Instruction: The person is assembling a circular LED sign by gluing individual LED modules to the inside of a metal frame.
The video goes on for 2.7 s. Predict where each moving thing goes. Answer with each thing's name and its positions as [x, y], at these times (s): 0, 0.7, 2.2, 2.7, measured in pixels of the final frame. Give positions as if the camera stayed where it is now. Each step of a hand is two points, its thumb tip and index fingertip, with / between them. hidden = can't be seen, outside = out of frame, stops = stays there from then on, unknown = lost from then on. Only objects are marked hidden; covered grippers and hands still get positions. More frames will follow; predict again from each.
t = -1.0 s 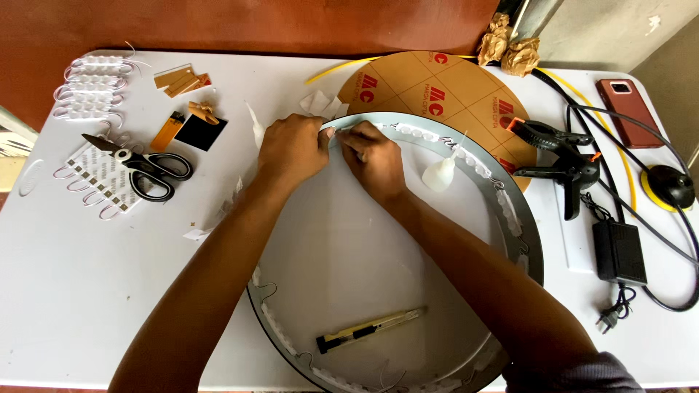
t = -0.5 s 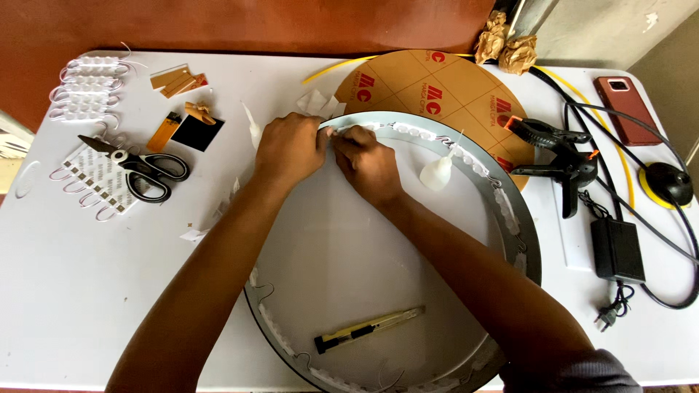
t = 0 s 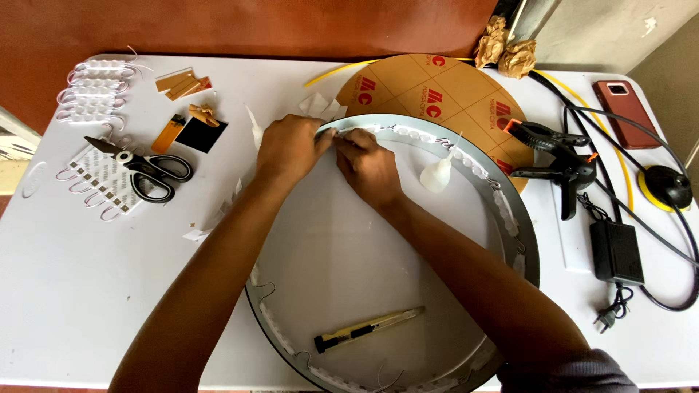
right hand: [339, 148]/[334, 147] [344, 147]/[336, 146] [340, 129]/[339, 117] [415, 224]/[453, 232]

